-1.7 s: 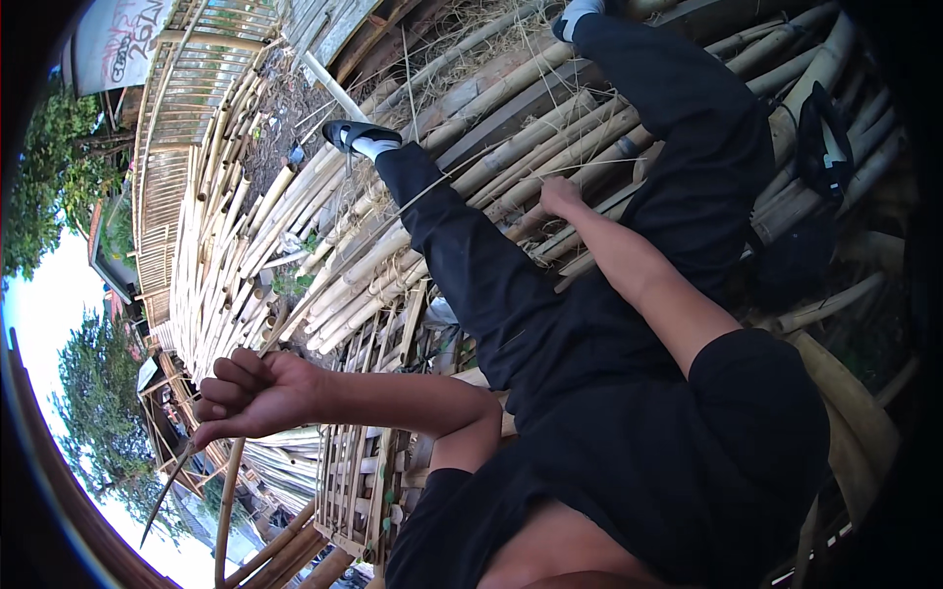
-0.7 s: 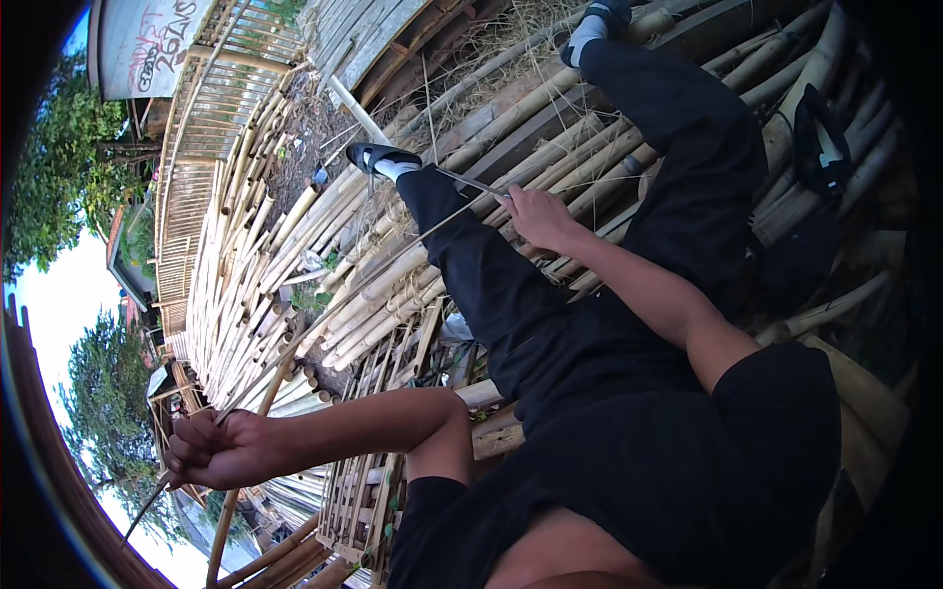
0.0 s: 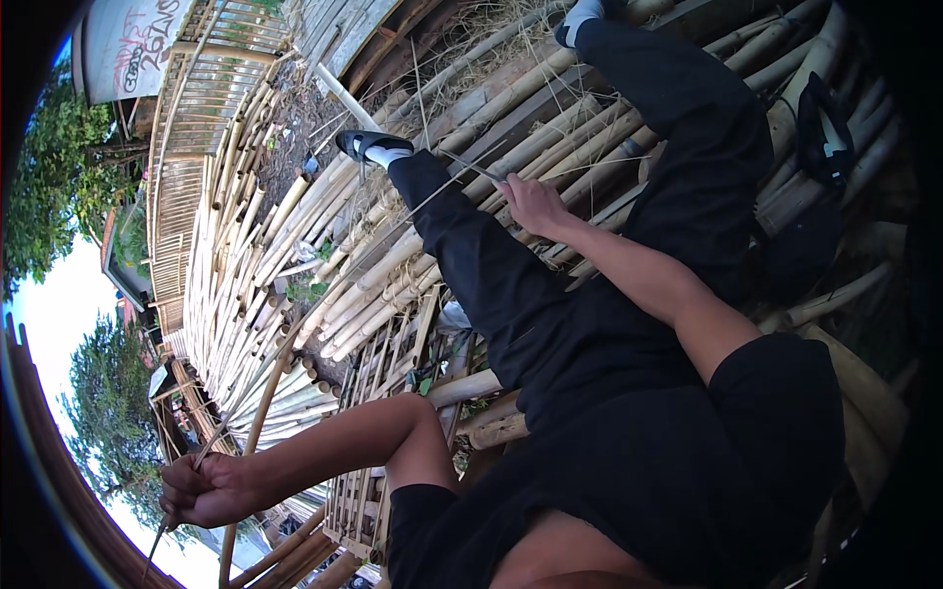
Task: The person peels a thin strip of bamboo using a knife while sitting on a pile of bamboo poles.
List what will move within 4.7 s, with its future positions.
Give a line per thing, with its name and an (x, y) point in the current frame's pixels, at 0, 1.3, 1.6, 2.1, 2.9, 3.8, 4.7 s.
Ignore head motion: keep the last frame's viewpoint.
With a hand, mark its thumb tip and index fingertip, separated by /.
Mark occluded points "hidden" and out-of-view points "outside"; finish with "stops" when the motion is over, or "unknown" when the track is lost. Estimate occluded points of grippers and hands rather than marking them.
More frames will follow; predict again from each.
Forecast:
long thin bamboo strip: (306, 317) (324, 295) (324, 295) (323, 300) (321, 306) (327, 311) (331, 313)
knife with long narrow blade: (486, 174) (521, 168) (500, 192) (501, 182) (492, 188) (473, 191) (475, 193)
left hand: (160, 511)/(183, 510) (152, 471)/(173, 430) (156, 471)/(178, 432) unknown
right hand: (503, 188)/(516, 190) (529, 188)/(537, 189) (505, 198)/(516, 205) (508, 190)/(519, 199) (503, 193)/(517, 201) stops

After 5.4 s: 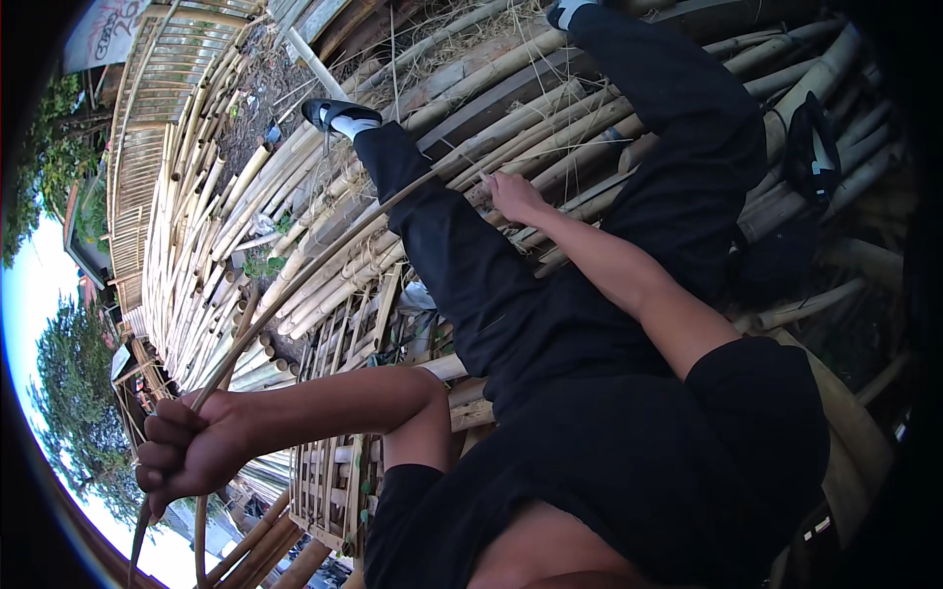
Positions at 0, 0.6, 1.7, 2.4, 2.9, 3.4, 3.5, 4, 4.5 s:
long thin bamboo strip: (287, 294) (283, 291) (284, 310) (285, 300) (288, 306) (289, 302) (289, 304) (297, 278) (295, 293)
knife with long narrow blade: (479, 172) (487, 164) (465, 166) (476, 164) (472, 164) (499, 157) (481, 157) (522, 150) (514, 158)
left hand: (144, 506)/(163, 468) (136, 508)/(155, 468) (147, 498)/(163, 469) (142, 493)/(152, 446) (148, 489)/(157, 448) (142, 491)/(160, 449) (146, 495)/(163, 454) (131, 490)/(141, 435) (140, 495)/(151, 448)
right hand: (484, 177)/(497, 185) (493, 175)/(503, 185) (475, 176)/(487, 185) (488, 173)/(501, 180) (483, 171)/(495, 176) (504, 163)/(517, 170) (488, 164)/(501, 167) (521, 160)/(530, 166) (516, 167)/(525, 175)

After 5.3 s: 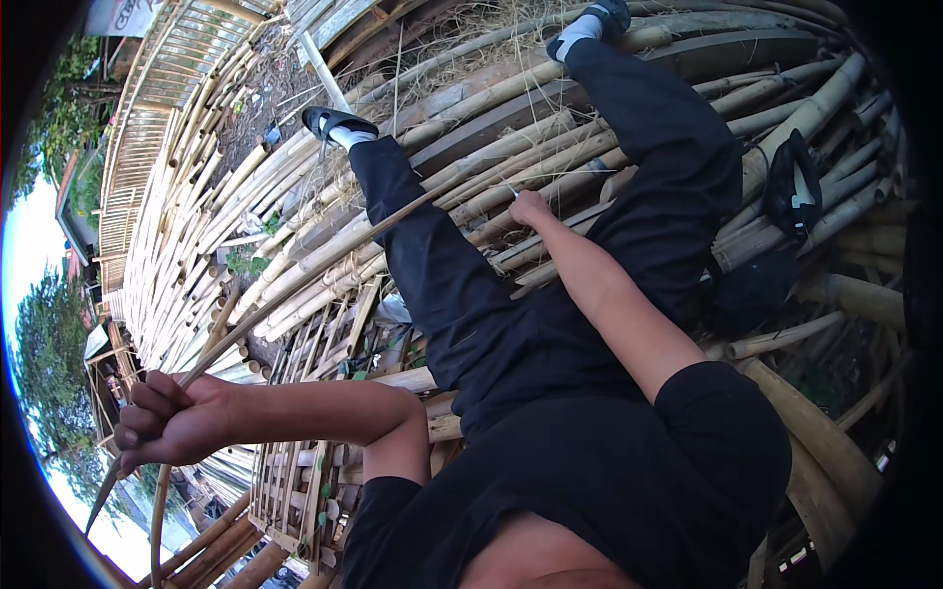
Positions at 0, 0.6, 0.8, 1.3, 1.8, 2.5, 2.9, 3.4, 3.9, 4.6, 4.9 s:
long thin bamboo strip: (280, 297) (301, 333) (302, 331) (310, 327) (305, 323) (314, 321) (306, 316) (293, 327) (224, 312) (183, 426) (188, 459)
knife with long narrow blade: (514, 191) (513, 185) (505, 185) (507, 191) (503, 188) (487, 185) (474, 197) (436, 196) (451, 185) (459, 170) (441, 170)
left hand: (118, 471)/(137, 426) (176, 504)/(186, 467) (176, 501)/(186, 467) (178, 498)/(196, 469) (168, 488)/(183, 461) (165, 493)/(186, 476) (160, 487)/(179, 468) (161, 481)/(181, 458) (122, 428)/(141, 393) (161, 460)/(190, 416) (142, 515)/(151, 449)
right hand: (515, 206)/(521, 205) (517, 204)/(523, 203) (511, 202)/(517, 202) (509, 202)/(517, 203) (506, 201)/(514, 203) (497, 193)/(505, 205) (481, 199)/(486, 206) (450, 207)/(461, 223) (463, 199)/(470, 214) (469, 184)/(477, 204) (461, 183)/(464, 211)

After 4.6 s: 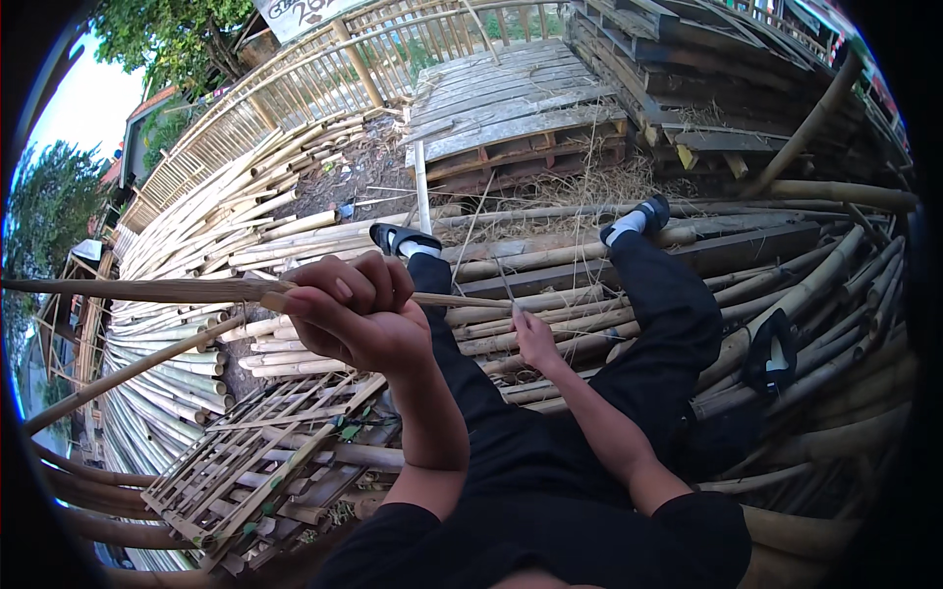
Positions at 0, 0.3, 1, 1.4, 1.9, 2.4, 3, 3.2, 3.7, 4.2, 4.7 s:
long thin bamboo strip: (332, 294) (356, 300) (392, 256) (366, 248) (379, 285) (371, 282) (380, 261) (382, 263) (382, 264) (377, 270) (383, 263)
knife with long narrow blade: (511, 297) (503, 290) (547, 280) (539, 284) (495, 274) (436, 296) (463, 268) (446, 277) (434, 280) (504, 290) (478, 278)
left hand: (275, 304)/(340, 294) (240, 305)/(315, 276) (289, 291)/(341, 265) (283, 287)/(340, 262) (291, 299)/(335, 324) (293, 295)/(337, 325) (298, 270)/(341, 302) (299, 272)/(342, 305) (298, 277)/(340, 306) (295, 281)/(335, 307) (299, 268)/(335, 299)
right hand: (516, 310)/(514, 330) (515, 303)/(506, 328) (563, 288)/(539, 312) (551, 295)/(533, 318) (506, 296)/(509, 320) (462, 307)/(477, 311) (477, 290)/(485, 293) (462, 296)/(470, 296) (454, 299)/(469, 302) (507, 297)/(519, 305) (486, 285)/(497, 296)

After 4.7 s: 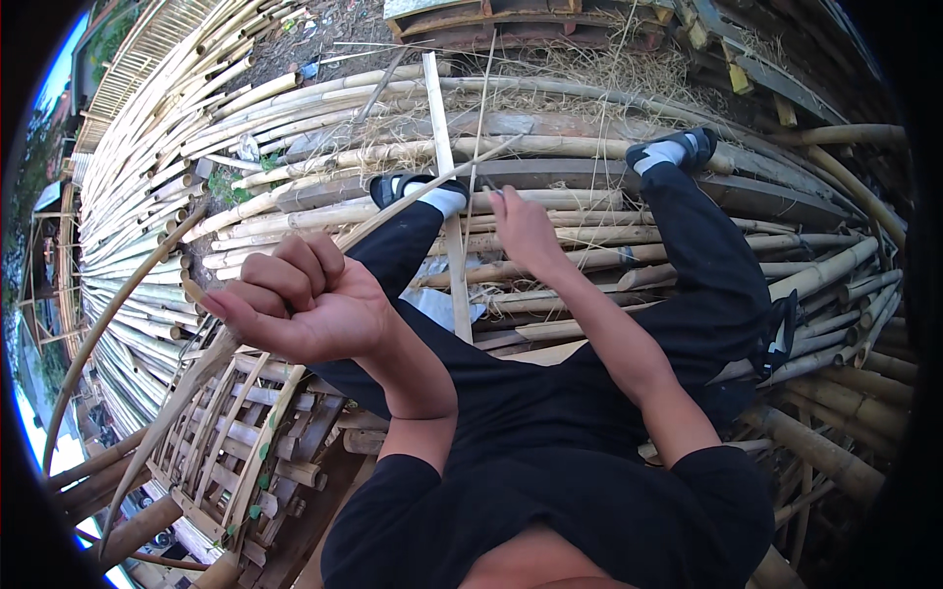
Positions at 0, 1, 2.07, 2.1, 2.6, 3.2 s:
long thin bamboo strip: (351, 239) (322, 222) (311, 236) (310, 240) (275, 296) (276, 295)
knife with long narrow blade: (483, 181) (479, 160) (844, 287) (875, 375) hidden hidden
left hand: (204, 300)/(280, 318) (169, 304)/(234, 315) (190, 292)/(247, 304) (193, 289)/(250, 302) (211, 299)/(272, 316) (211, 297)/(273, 312)
right hand: (494, 195)/(505, 206) (493, 177)/(502, 188) (750, 286)/(723, 337) (811, 401)/(772, 442) (791, 573)/(786, 565) (789, 546)/(771, 557)

